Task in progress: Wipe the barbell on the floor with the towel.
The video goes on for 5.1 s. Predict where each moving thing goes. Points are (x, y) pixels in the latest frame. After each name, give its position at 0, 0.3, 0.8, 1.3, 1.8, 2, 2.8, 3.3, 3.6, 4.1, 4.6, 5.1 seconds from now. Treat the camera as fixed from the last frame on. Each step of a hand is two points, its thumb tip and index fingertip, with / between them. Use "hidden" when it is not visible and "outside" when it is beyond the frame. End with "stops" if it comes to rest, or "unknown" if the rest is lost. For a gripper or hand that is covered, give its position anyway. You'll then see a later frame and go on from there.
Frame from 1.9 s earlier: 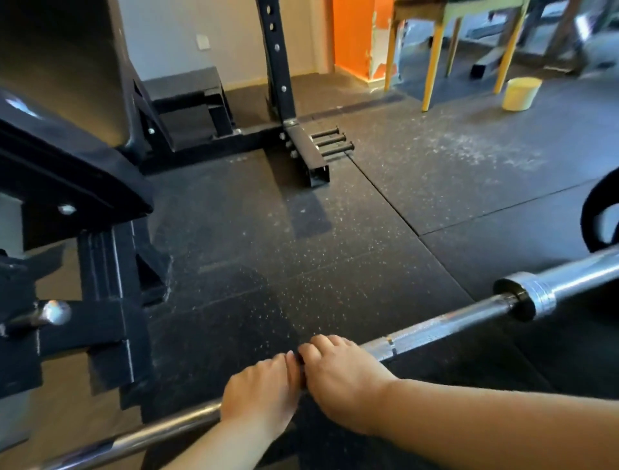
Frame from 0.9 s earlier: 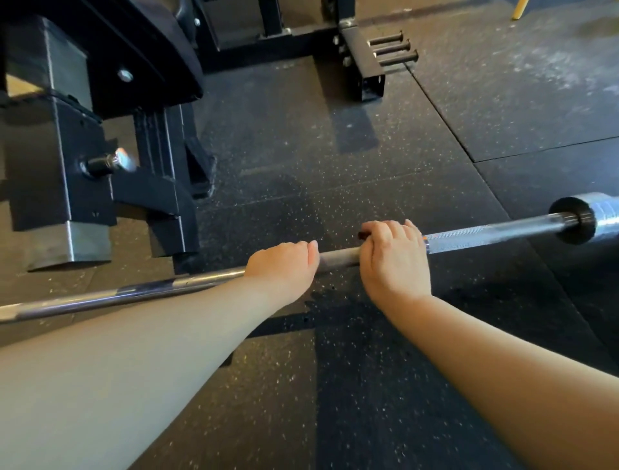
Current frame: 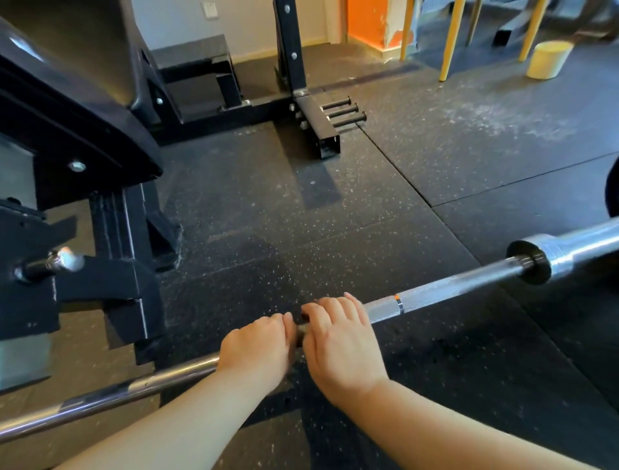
reddish-brown towel: (307, 317) (322, 304) (321, 308) (310, 315) (295, 329) (315, 335) (298, 340) (327, 331) (293, 327) (270, 333) (282, 330) (306, 327)
left hand: (288, 325)/(285, 329) (296, 324)/(292, 327) (284, 320)/(280, 320) (292, 313)/(283, 335) (287, 328)/(285, 331) (281, 324)/(273, 340) (266, 339)/(264, 337) (258, 350)/(261, 329) (267, 329)/(261, 330) (258, 346)/(261, 333) (243, 348)/(243, 340) (266, 349)/(264, 327)
right hand: (313, 323)/(310, 316) (329, 309)/(323, 297) (326, 310)/(323, 301) (310, 320)/(309, 305) (302, 338)/(294, 328) (313, 319)/(314, 303) (295, 311)/(301, 313) (328, 319)/(329, 307) (296, 334)/(292, 311) (278, 343)/(278, 324) (288, 341)/(281, 315) (309, 329)/(306, 312)

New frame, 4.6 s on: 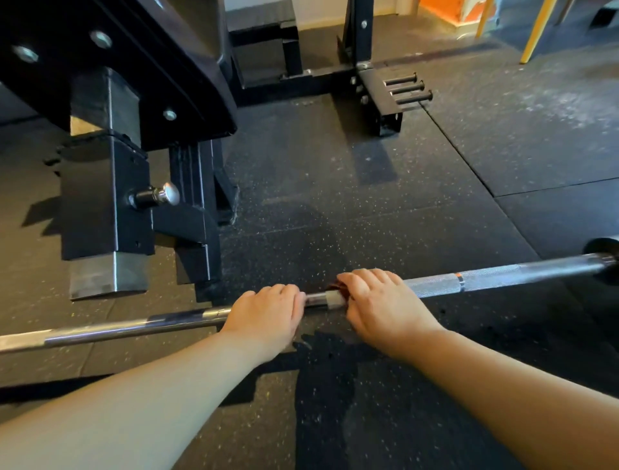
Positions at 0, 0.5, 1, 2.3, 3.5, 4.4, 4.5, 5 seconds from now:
reddish-brown towel: (341, 288) (364, 289) (369, 279) (323, 290) (286, 321) (292, 322) (275, 316) (281, 320)
left hand: (303, 298)/(302, 292) (322, 303)/(322, 284) (346, 292)/(341, 286) (297, 298)/(293, 297) (282, 312)/(285, 289) (291, 306)/(290, 294) (268, 303)/(271, 293) (274, 304)/(275, 296)
right hand: (348, 298)/(339, 275) (370, 290)/(363, 276) (371, 280)/(367, 272) (317, 293)/(324, 291) (292, 271)/(292, 273) (293, 272)/(294, 282) (294, 275)/(297, 287) (297, 275)/(298, 292)

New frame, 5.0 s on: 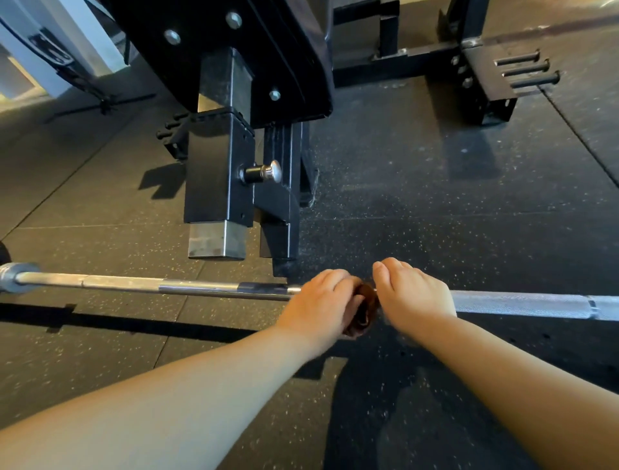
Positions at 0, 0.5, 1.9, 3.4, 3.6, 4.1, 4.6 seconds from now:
reddish-brown towel: (362, 309) (367, 309) (282, 285) (277, 295) (247, 302) (225, 299) (230, 306)
left hand: (358, 292)/(357, 284) (362, 299)/(356, 285) (311, 262)/(314, 251) (263, 285)/(266, 281) (204, 275)/(217, 276) (198, 277)/(206, 282) (203, 275)/(209, 281)
right hand: (384, 267)/(382, 284) (377, 272)/(377, 286) (326, 313)/(329, 281) (286, 309)/(278, 281) (264, 286)/(271, 270) (271, 272)/(278, 280) (289, 273)/(299, 281)

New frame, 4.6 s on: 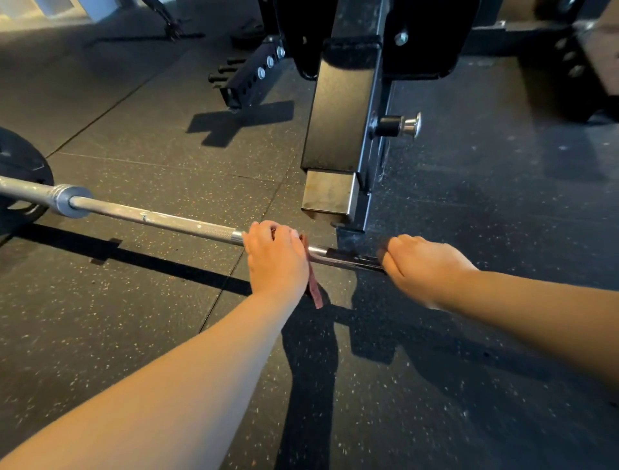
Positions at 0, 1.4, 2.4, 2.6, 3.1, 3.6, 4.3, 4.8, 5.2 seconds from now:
reddish-brown towel: (309, 271) (317, 267) (264, 253) (260, 249) (272, 241) (255, 249) (263, 249) (245, 238) (243, 239)
left hand: (287, 232)/(286, 240) (303, 250)/(305, 246) (243, 229)/(246, 237) (242, 226)/(247, 233) (268, 234)/(261, 242) (237, 225)/(237, 235) (250, 243)/(257, 236) (239, 225)/(243, 204) (222, 243)/(237, 221)
right hand: (391, 247)/(395, 257) (314, 253)/(325, 233) (274, 250)/(273, 217) (266, 245)/(273, 207) (273, 243)/(290, 221) (270, 246)/(286, 216) (261, 259)/(272, 221) (248, 253)/(249, 210) (240, 247)/(259, 230)

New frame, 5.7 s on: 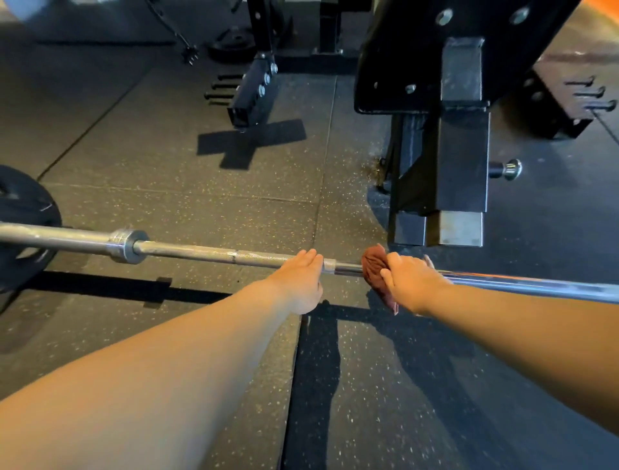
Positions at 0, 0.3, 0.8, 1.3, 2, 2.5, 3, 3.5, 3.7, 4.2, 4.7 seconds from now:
reddish-brown towel: (377, 271) (349, 267) (285, 258) (298, 262) (281, 246) (281, 250) (279, 248) (285, 258) (296, 256) (284, 254) (284, 256)
left hand: (318, 279)/(318, 252) (302, 278)/(302, 265) (276, 256)/(281, 261) (270, 260)/(276, 258) (273, 266)/(274, 256) (273, 257)/(274, 266) (273, 260)/(272, 267) (268, 257)/(269, 261) (259, 258)/(260, 260) (260, 257)/(261, 260) (233, 253)/(237, 248)
right hand: (386, 276)/(388, 265) (364, 284)/(358, 265) (297, 271)/(295, 255) (304, 250)/(309, 249) (286, 248)/(289, 235) (290, 265)/(291, 248) (287, 264)/(286, 235) (293, 269)/(289, 243) (299, 261)/(301, 255) (285, 262)/(290, 254) (284, 261)/(291, 257)

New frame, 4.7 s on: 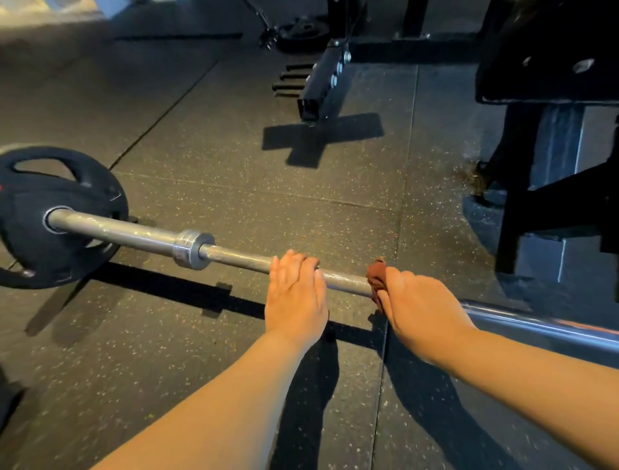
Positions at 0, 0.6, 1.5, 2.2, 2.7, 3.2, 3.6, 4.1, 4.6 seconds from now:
reddish-brown towel: (378, 282) (359, 273) (377, 296) (391, 306) (380, 315) (368, 301) (392, 293) (362, 301) (333, 304)
left hand: (315, 272)/(314, 263) (344, 265)/(344, 257) (361, 269)/(356, 276) (375, 273)/(372, 274) (382, 301)/(376, 252) (320, 316)/(326, 273) (369, 283)/(375, 260) (326, 278)/(336, 259) (302, 285)/(312, 253)
right hand: (379, 290)/(386, 284) (358, 294)/(353, 271) (410, 265)/(396, 261) (415, 259)/(402, 256) (374, 330)/(370, 264) (377, 298)/(377, 289) (423, 284)/(419, 268) (373, 300)/(377, 277) (342, 285)/(345, 287)

